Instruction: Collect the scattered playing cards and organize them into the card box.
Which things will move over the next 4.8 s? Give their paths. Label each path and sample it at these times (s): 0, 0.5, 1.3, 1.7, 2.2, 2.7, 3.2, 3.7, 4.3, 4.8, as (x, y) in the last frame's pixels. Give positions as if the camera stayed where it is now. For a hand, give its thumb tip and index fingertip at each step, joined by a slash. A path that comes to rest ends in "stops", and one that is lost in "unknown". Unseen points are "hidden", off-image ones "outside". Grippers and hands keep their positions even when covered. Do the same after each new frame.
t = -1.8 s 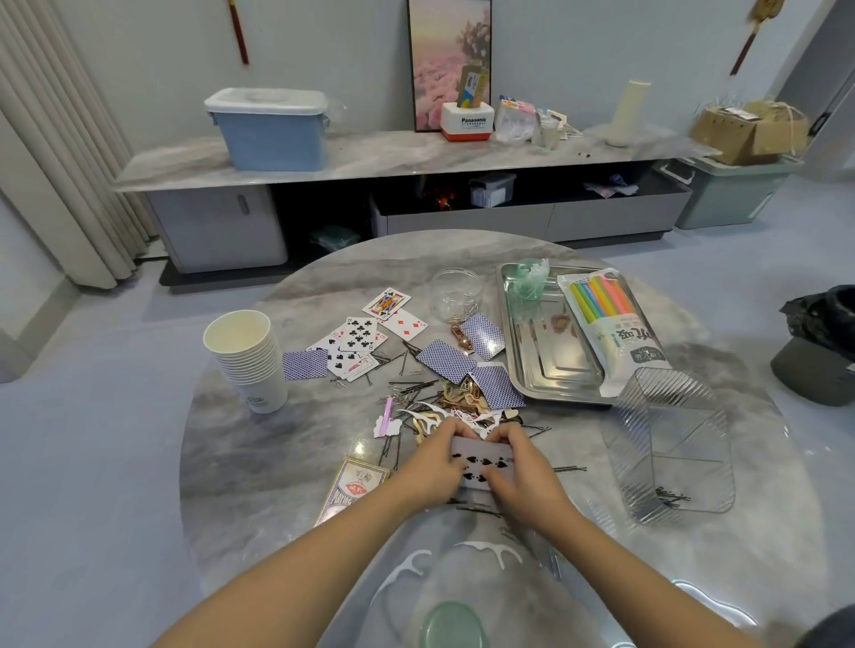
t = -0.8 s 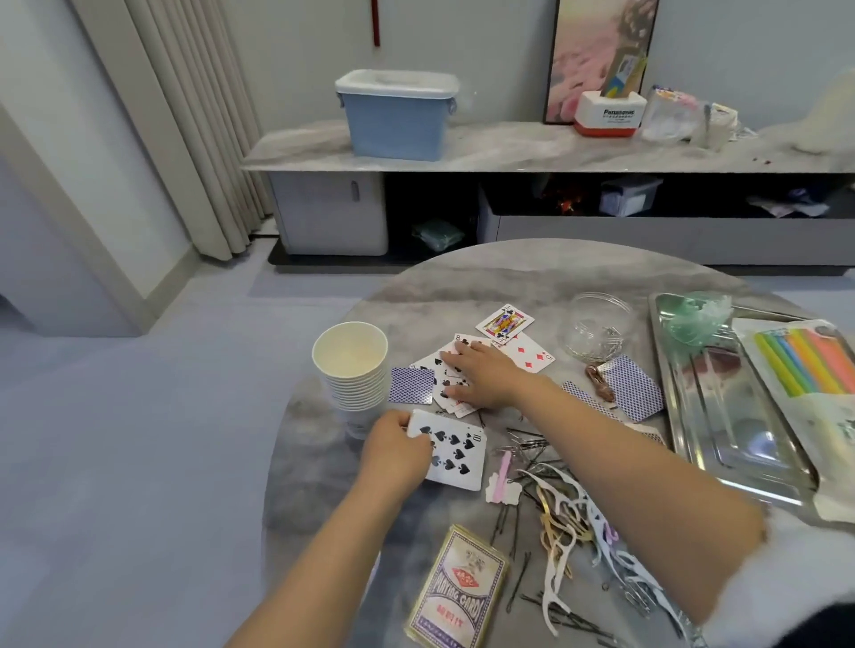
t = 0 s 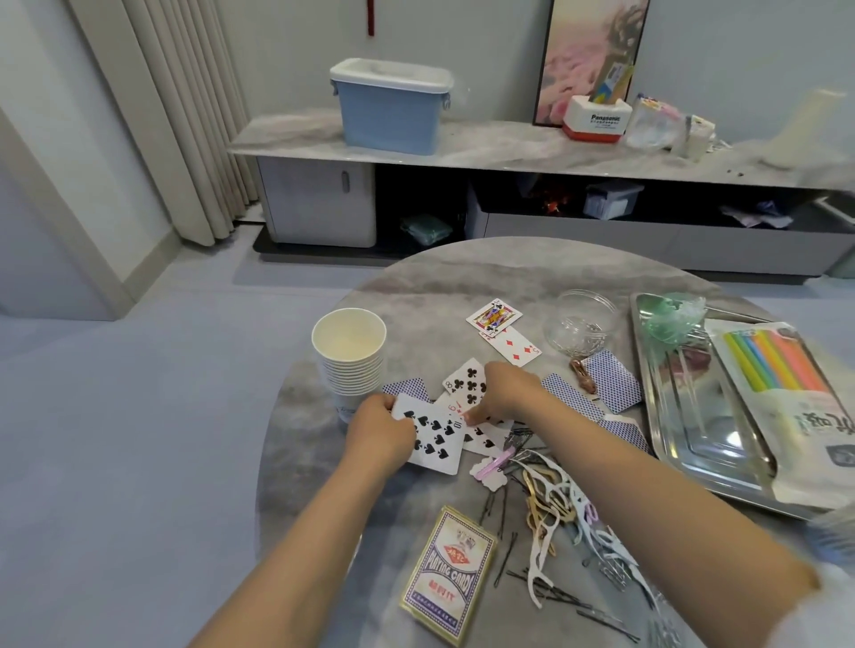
deck of playing cards: (429, 433) (430, 439) (424, 465) (372, 461) (380, 465) (362, 458) (368, 469) (372, 474) (481, 416) (487, 393)
bunch of face-up playing cards: (473, 405) (497, 385) (425, 452) hidden hidden hidden hidden hidden hidden hidden
blue-backed ace of clubs: (406, 390) (406, 390) (406, 390) (406, 390) (406, 390) (409, 402) (417, 417) (373, 472) hidden hidden
blue-backed three of spades: (570, 395) (570, 395) (570, 395) (570, 395) (570, 395) (570, 395) (570, 395) (570, 395) (552, 394) (532, 391)
left hand: (402, 419)/(407, 406) (405, 428)/(410, 416) (417, 468)/(412, 431) (367, 476)/(362, 446) (373, 476)/(362, 434) (344, 456)/(337, 436) (351, 459)/(344, 438) (352, 468)/(353, 435) (457, 414)/(457, 386) (464, 391)/(464, 364)
right hand: (459, 418)/(486, 394) (495, 383)/(512, 368) (426, 441)/(432, 415) (394, 462)/(376, 424) (404, 483)/(385, 420) (399, 422)/(449, 403) (436, 420)/(439, 405) (409, 486)/(395, 476) (545, 401)/(568, 381) (555, 360)/(549, 359)

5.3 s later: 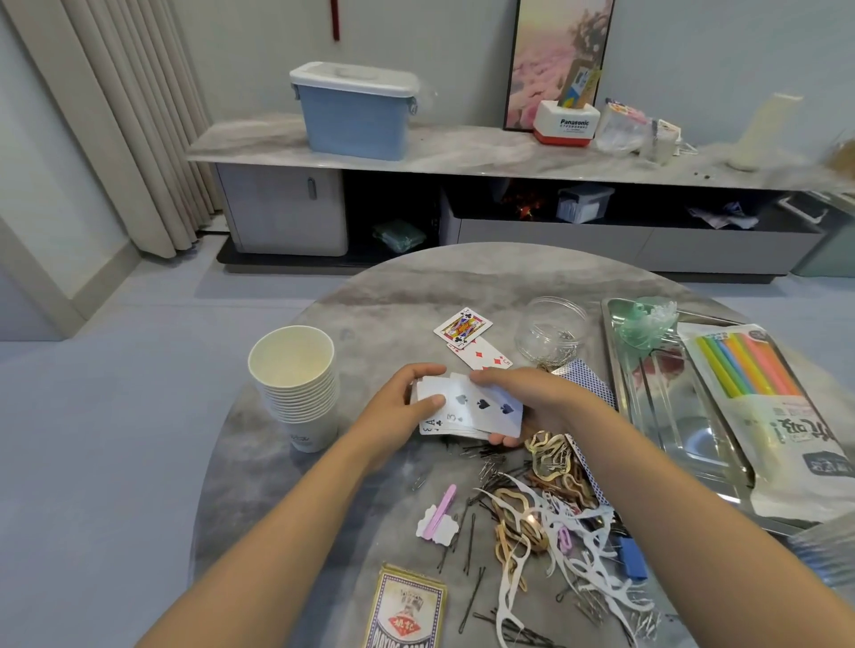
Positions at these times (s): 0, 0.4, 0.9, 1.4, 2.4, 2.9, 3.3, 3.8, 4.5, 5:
deck of playing cards: (454, 412) (432, 387) (415, 371) (415, 373) (472, 410) (473, 400) (475, 404) (573, 538) outside outside
five of diamonds card: (482, 355) (481, 359) (486, 354) (452, 334) (471, 399) hidden hidden hidden hidden hidden
face-up picture card: (462, 327) (462, 327) (462, 327) (441, 321) (475, 374) hidden hidden hidden hidden hidden
blue-backed jack of spades: (586, 381) (586, 381) (586, 381) (586, 381) (586, 381) (569, 376) (561, 393) (588, 501) hidden hidden
left hand: (442, 398)/(448, 369) (415, 378)/(406, 353) (401, 372)/(388, 350) (401, 372)/(388, 352) (456, 388)/(456, 374) (460, 394)/(448, 369) (460, 401)/(447, 374) (547, 530)/(573, 502) outside outside/(597, 625)
right hand: (465, 379)/(472, 398) (475, 347)/(499, 357) (488, 359)/(507, 360) (465, 345)/(458, 301) (486, 399)/(485, 358) (565, 387)/(585, 374) (571, 385)/(587, 413) (641, 558)/(600, 500) outside/(603, 609) outside/(598, 628)

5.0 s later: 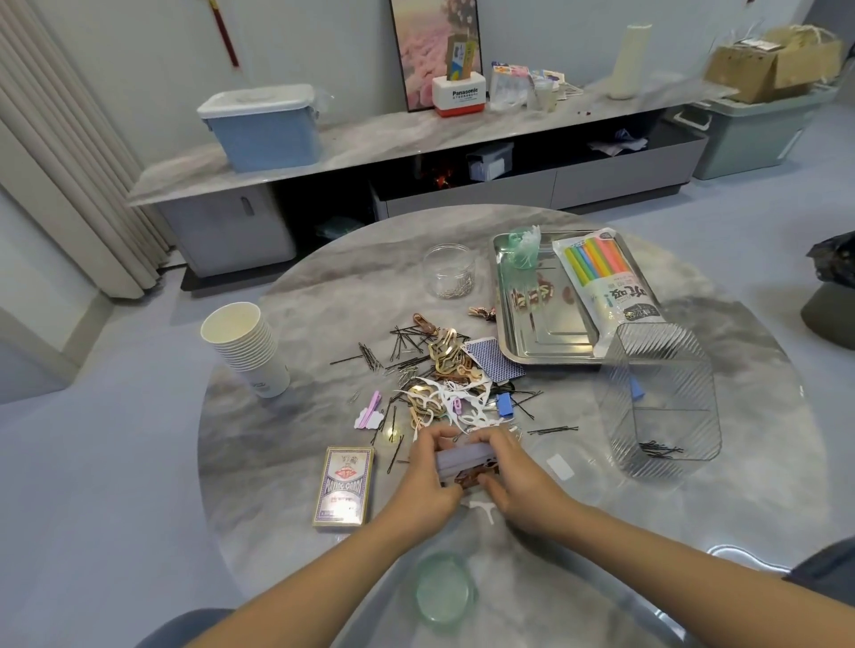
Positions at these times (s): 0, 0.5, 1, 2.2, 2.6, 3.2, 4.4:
deck of playing cards: (468, 462) (469, 413) (421, 375) (462, 389) (462, 388) (469, 397) (461, 473)
blue-backed ace of hearts: (492, 358) (492, 358) (480, 350) (488, 401) (467, 409) (486, 413) hidden
left hand: (453, 480)/(459, 434) (446, 411)/(450, 402) (401, 381)/(402, 375) (457, 395)/(466, 388) (451, 389)/(461, 387) (452, 397)/(454, 388) (441, 481)/(451, 448)
right hand: (482, 472)/(467, 440) (476, 411)/(474, 387) (476, 358)/(487, 356) (495, 410)/(485, 396) (480, 423)/(474, 412) (503, 392)/(496, 366) (470, 478)/(462, 458)

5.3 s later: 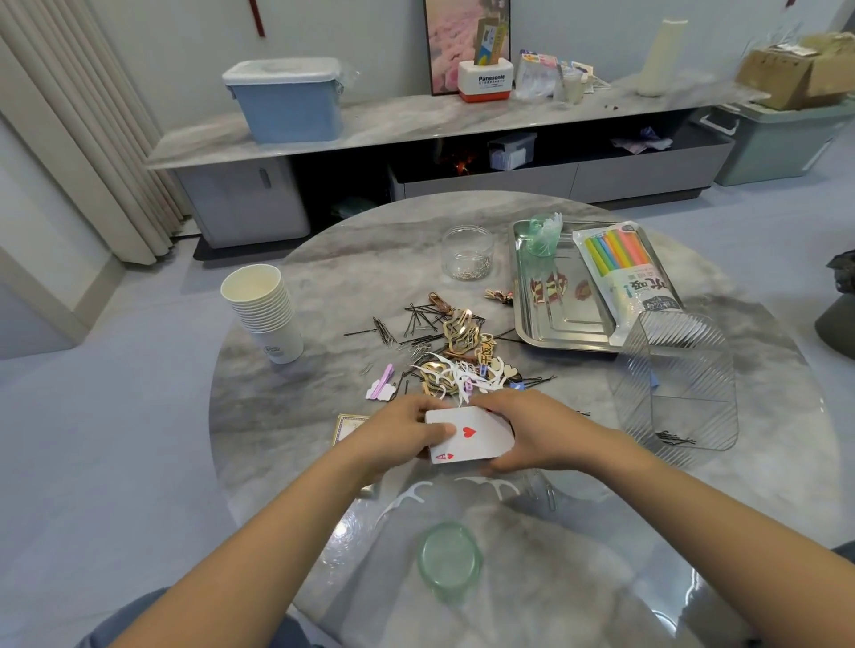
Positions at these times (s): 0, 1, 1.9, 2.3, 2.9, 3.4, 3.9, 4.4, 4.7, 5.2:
deck of playing cards: (469, 434) (470, 426) (536, 407) (543, 386) (537, 409) (537, 421) (545, 422) (552, 427) stops
playing card box: (351, 441) (371, 436) (457, 419) (477, 416) (472, 420) (477, 428) (483, 432) (488, 441) stops
left hand: (455, 430)/(458, 414) (398, 444)/(357, 410) (468, 446)/(463, 391) (493, 445)/(476, 407) (490, 442)/(501, 378) (496, 454)/(507, 380) (498, 455)/(517, 399) (506, 469)/(516, 406) (508, 463)/(516, 398) (502, 465)/(519, 405)
right hand: (477, 460)/(462, 411) (477, 459)/(484, 416) (528, 446)/(535, 390) (530, 420)/(550, 369) (531, 428)/(537, 378) (533, 436)/(526, 382) (548, 438)/(538, 386) (548, 443)/(531, 386) (546, 439)/(538, 386) (547, 442)/(539, 390)

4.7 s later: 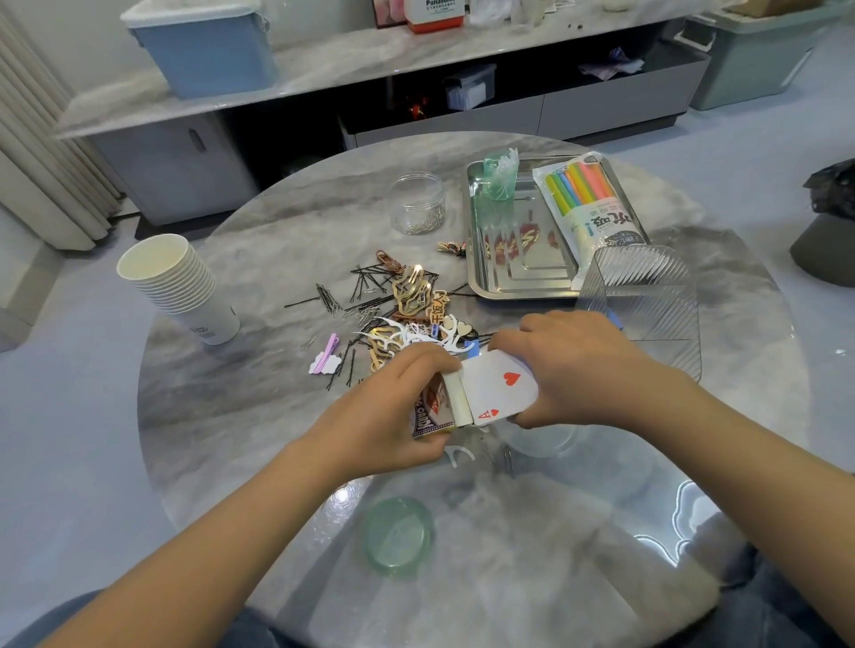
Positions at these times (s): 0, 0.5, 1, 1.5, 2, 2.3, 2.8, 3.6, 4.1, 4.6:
deck of playing cards: (500, 385) (498, 389) (491, 392) (486, 392) (485, 403) (490, 407) (495, 367) (448, 374) (417, 401) (432, 390)
playing card box: (440, 404) (438, 408) (436, 402) (432, 398) (438, 409) (444, 410) (444, 380) (426, 367) (402, 391) (419, 390)
left hand: (452, 432)/(458, 360) (448, 434)/(461, 367) (449, 432)/(463, 370) (469, 430)/(464, 371) (465, 451)/(469, 377) (463, 451)/(465, 374) (476, 425)/(455, 342) (477, 411)/(428, 337) (449, 428)/(414, 364) (432, 427)/(421, 369)
right hand: (494, 401)/(485, 344) (495, 405)/(485, 348) (480, 422)/(488, 367) (470, 438)/(472, 372) (484, 445)/(477, 392) (476, 452)/(457, 381) (486, 310)/(460, 305) (476, 360)/(432, 334) (436, 412)/(403, 383) (453, 418)/(423, 379)

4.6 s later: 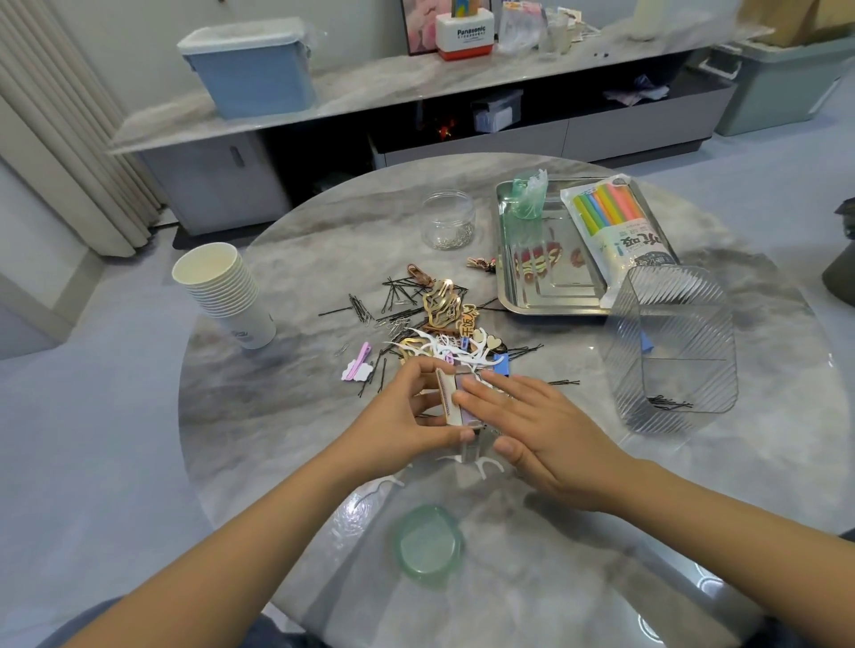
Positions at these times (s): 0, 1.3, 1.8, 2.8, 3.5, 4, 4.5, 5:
playing card box: (453, 397) (492, 386) (492, 384) (495, 383) (490, 388) stops
left hand: (465, 435)/(455, 377) (462, 367)/(475, 356) (455, 361)/(478, 356) (451, 364)/(468, 352) (469, 380)/(464, 359) (462, 372)/(466, 348) (458, 371)/(468, 366) (465, 376)/(473, 358)
right hand: (488, 425)/(457, 387) (480, 420)/(485, 330) (485, 419)/(485, 337) (491, 418)/(484, 335) (488, 424)/(484, 348) (484, 420)/(483, 339) (482, 423)/(483, 342) (486, 427)/(484, 349)

